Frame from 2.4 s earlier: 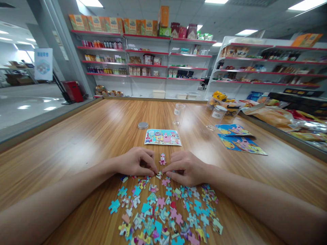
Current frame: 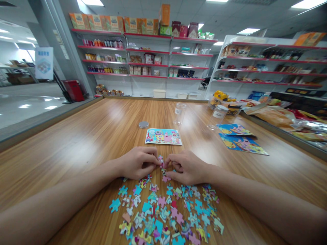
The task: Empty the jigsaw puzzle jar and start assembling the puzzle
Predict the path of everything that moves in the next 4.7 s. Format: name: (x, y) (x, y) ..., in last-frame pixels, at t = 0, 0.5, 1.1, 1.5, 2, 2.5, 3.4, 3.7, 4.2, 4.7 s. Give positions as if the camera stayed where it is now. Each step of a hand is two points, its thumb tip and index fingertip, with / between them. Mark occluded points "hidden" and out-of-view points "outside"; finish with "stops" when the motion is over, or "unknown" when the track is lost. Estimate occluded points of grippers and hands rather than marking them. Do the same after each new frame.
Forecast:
left hand: (156, 166)/(162, 167) (154, 167)/(165, 169) (155, 163)/(165, 164) (155, 163)/(164, 164) (154, 160)/(163, 161) (156, 162)/(165, 161) (156, 162)/(164, 161) (156, 162)/(164, 162) (155, 154)/(158, 155) (155, 173)/(159, 170)
right hand: (167, 176)/(166, 168) (167, 178)/(170, 171) (166, 170)/(163, 164) (167, 175)/(163, 174) (171, 154)/(171, 157) (168, 160)/(165, 159) (169, 160)/(165, 149) (168, 160)/(164, 155) (170, 158)/(165, 158) (170, 174)/(164, 174)

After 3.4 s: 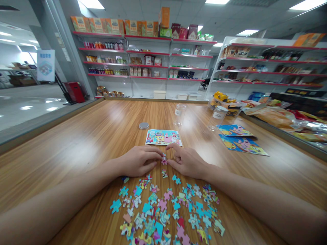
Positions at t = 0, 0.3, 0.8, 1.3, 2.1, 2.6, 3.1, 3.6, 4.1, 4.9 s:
plain pink puzzle piece: (163, 205) (163, 205) (163, 205) (163, 205) (163, 205) (163, 205) (165, 204) (164, 205) (162, 204) (161, 193)
left hand: (157, 163)/(164, 162) (156, 163)/(164, 163) (155, 155)/(159, 156) (155, 174)/(159, 171) (153, 174)/(151, 173) (152, 182)/(150, 179) (156, 183)/(153, 182) (156, 181)/(154, 180) (157, 174)/(155, 174) (157, 174)/(155, 174)
right hand: (169, 161)/(166, 150) (168, 161)/(164, 156) (170, 159)/(165, 159) (171, 175)/(165, 175) (170, 173)/(170, 173) (173, 182)/(171, 178) (167, 212)/(159, 203) (171, 207)/(165, 203) (169, 203)/(159, 201) (181, 233)/(169, 216)

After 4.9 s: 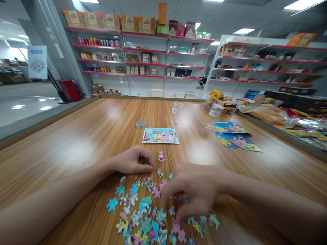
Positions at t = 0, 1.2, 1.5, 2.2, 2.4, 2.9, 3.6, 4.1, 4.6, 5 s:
long pink puzzle piece pair: (179, 231) (162, 214) (161, 214) (161, 214) (161, 214) (161, 214) (166, 160) (163, 161) stops
left hand: (154, 171)/(152, 172) (154, 167)/(154, 168) (153, 159)/(155, 161) (154, 160)/(155, 162) (154, 160)/(156, 162) (153, 161)/(156, 162) (154, 162)/(163, 162) stops
right hand: (177, 228)/(166, 212) (167, 220)/(164, 214) (170, 151)/(178, 156) (167, 187)/(162, 180) (170, 212)/(153, 206) (168, 215)/(157, 217) (164, 159)/(163, 160) (164, 162)/(163, 161) (165, 159)/(160, 159) (168, 160)/(161, 162)

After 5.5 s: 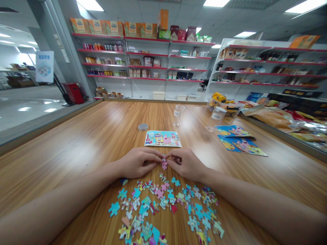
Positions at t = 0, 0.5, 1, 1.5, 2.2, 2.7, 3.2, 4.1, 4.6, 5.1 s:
right hand: (168, 162)/(165, 161) (166, 164)/(163, 164) (166, 167)/(163, 166) (173, 166)/(163, 170) (167, 169)/(162, 169) (167, 162)/(170, 164) (172, 163)/(166, 163) (168, 168)/(168, 168) (172, 157)/(170, 157) (169, 169)/(165, 165)

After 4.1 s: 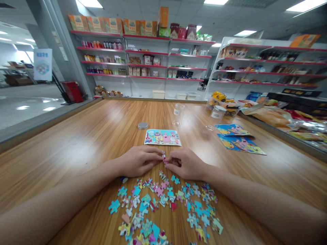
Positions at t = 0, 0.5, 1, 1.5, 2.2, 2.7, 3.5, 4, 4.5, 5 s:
left hand: (156, 163)/(165, 162) (156, 162)/(165, 162) (156, 163)/(166, 160) (156, 162)/(164, 161) (156, 163)/(165, 161) (156, 163)/(164, 162) (156, 163)/(165, 162) (156, 162)/(165, 161) (156, 160)/(165, 159) (155, 169)/(158, 171)
right hand: (167, 166)/(168, 166) (172, 156)/(169, 155) (168, 167)/(165, 164) (171, 164)/(166, 161) (166, 169)/(165, 169) (173, 163)/(165, 154) (165, 168)/(164, 164) (166, 167)/(164, 164) (169, 167)/(165, 165) (160, 195)/(158, 188)

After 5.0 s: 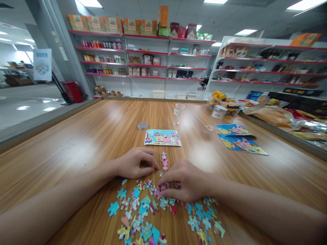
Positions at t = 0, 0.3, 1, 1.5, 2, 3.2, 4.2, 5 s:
plain pink puzzle piece: (158, 193) (158, 195) (161, 166) (173, 169) (172, 169) (172, 165) hidden hidden
left hand: (155, 171)/(158, 172) (155, 171)/(158, 172) (155, 167)/(161, 167) (156, 169)/(167, 166) (156, 168)/(166, 167) (156, 163)/(164, 165) (157, 175)/(159, 173) (153, 175)/(153, 174)
right hand: (160, 197)/(158, 190) (161, 196)/(159, 192) (165, 170)/(166, 169) (171, 163)/(166, 165) (174, 172)/(171, 168) (172, 167)/(176, 166) (174, 173)/(166, 175) (179, 181)/(172, 177)

